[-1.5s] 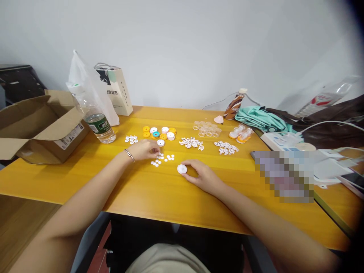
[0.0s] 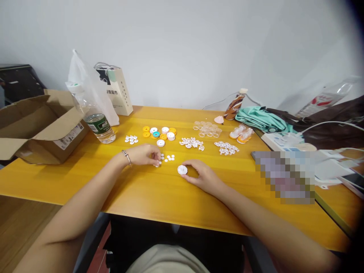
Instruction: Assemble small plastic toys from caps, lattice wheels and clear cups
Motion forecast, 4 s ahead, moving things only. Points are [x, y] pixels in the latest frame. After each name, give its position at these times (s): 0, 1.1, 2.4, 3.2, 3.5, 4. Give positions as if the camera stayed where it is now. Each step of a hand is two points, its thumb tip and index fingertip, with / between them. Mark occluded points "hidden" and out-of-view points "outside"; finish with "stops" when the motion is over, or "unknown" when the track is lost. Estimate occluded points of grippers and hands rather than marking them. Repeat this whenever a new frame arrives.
small white plastic piece: [160, 162] [186, 165] hidden hidden hidden hidden
left hand: [159, 164]/[159, 161] [187, 165]/[186, 162] [184, 176]/[183, 168] [181, 173]/[187, 167] [179, 172]/[186, 165] [184, 175]/[181, 171]
right hand: [184, 174]/[182, 166] [187, 167]/[184, 163] [186, 171]/[183, 169] [194, 169]/[186, 172] [188, 174]/[185, 166] [181, 180]/[183, 170]

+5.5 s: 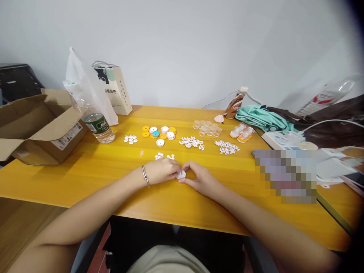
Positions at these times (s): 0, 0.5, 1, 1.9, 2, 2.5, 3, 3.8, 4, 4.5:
white round cap: [181, 174] [182, 175] [182, 175] [183, 176] [183, 175] [184, 168] [186, 165] [189, 160] stops
orange round cap: [163, 136] [163, 136] [163, 136] [163, 136] [163, 136] [163, 136] [163, 135] [176, 149] [181, 154] [183, 158]
left hand: [179, 174]/[178, 175] [179, 175]/[178, 178] [179, 178]/[180, 169] [184, 173]/[185, 175] [184, 172]/[185, 174] [181, 162]/[182, 162] [163, 136]/[162, 135] [174, 148]/[180, 142] [178, 153]/[183, 150] [183, 158]/[185, 153]
right hand: [180, 180]/[182, 171] [180, 181]/[182, 172] [180, 186]/[182, 169] [184, 179]/[182, 173] [184, 179]/[181, 172] [184, 174]/[185, 165] [185, 170]/[187, 162] [188, 165]/[190, 157] [189, 164]/[192, 156] [189, 165]/[193, 159]

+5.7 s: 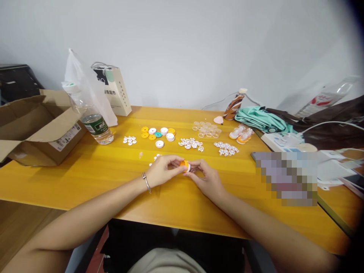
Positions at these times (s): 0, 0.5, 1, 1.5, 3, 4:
white lattice wheel: hidden hidden hidden hidden [183, 151] [183, 161]
white lattice wheel: hidden hidden hidden hidden [176, 150] [181, 160]
left hand: [187, 169]/[186, 164] [187, 170]/[188, 162] [181, 174]/[187, 167] [183, 177]/[189, 166] [175, 148]/[173, 150] [178, 162]/[184, 157]
right hand: [186, 172]/[187, 167] [186, 172]/[189, 165] [194, 163]/[194, 159] [216, 146]/[217, 144] [186, 151]/[186, 149] [184, 163]/[186, 155]

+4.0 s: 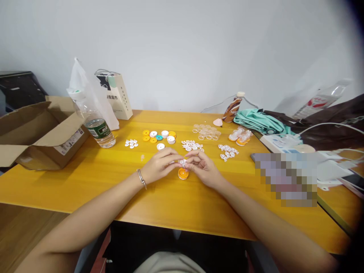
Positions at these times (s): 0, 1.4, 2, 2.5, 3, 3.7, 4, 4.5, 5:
white lattice wheel: [184, 163] [186, 162] [191, 154] [187, 162] stops
white lattice wheel: [182, 162] [184, 163] [190, 154] [184, 160] stops
white lattice wheel: hidden hidden hidden [183, 145] [179, 151] [181, 158] [182, 158] [184, 159] [184, 161]
left hand: [180, 165]/[185, 159] [183, 167]/[187, 163] [183, 141]/[184, 144] [182, 147]/[181, 148] [180, 152]/[174, 153] [184, 161]/[185, 154] [181, 161]/[185, 153] [181, 163]/[186, 155] [180, 164]/[187, 156]
right hand: [185, 165]/[187, 157] [186, 164]/[188, 161] [192, 155]/[196, 154] [187, 165]/[188, 159] [185, 166]/[185, 159] [186, 165]/[187, 159] [187, 164]/[188, 159] [187, 163]/[188, 156] [188, 164]/[190, 156]

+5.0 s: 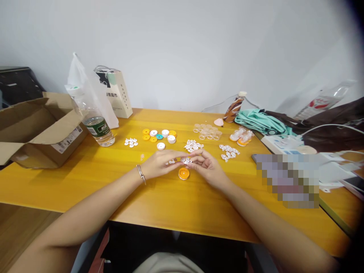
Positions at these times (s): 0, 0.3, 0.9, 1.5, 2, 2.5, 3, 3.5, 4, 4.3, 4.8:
orange round cap: [184, 173] [184, 173] [184, 173] [183, 174] [183, 173] [184, 173] [188, 169] [190, 173] [187, 164] stops
white lattice wheel: [188, 162] [187, 163] [186, 161] [183, 166] [184, 169] [184, 169] [189, 165] [191, 169] [186, 158] stops
white lattice wheel: [186, 162] [186, 161] [185, 161] [182, 166] [184, 169] [184, 169] [189, 165] [190, 169] [186, 158] hidden hidden
white lattice wheel: [185, 161] [185, 161] [185, 160] [183, 165] [184, 168] [184, 168] [189, 165] [191, 168] [186, 157] hidden hidden
clear plastic cup: hidden hidden hidden hidden hidden hidden hidden hidden [182, 147] [186, 156] [185, 157]
left hand: [181, 164]/[189, 156] [184, 168]/[191, 159] [189, 162]/[187, 161] [184, 168]/[187, 166] [186, 170]/[187, 170] [185, 170]/[185, 171] [190, 138]/[187, 138] [206, 134]/[204, 132] [182, 147]/[182, 141] [187, 158]/[187, 150] [187, 160]/[186, 153]
right hand: [189, 164]/[191, 156] [188, 163]/[192, 159] [189, 163]/[194, 160] [184, 180]/[185, 169] [183, 178]/[185, 170] [181, 178]/[184, 171] [188, 176]/[186, 169] [192, 180]/[184, 169] [186, 169]/[182, 161] stops

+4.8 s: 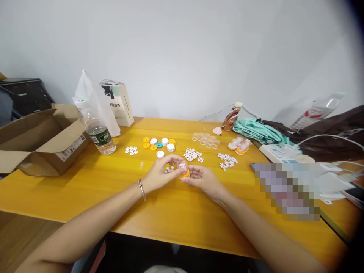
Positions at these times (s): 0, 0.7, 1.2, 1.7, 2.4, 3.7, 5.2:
left hand: [185, 169]/[184, 162] [183, 169]/[187, 159] [183, 169]/[189, 162] [182, 168]/[187, 162] [181, 167]/[183, 155] [181, 167]/[183, 154] [183, 167]/[185, 161]

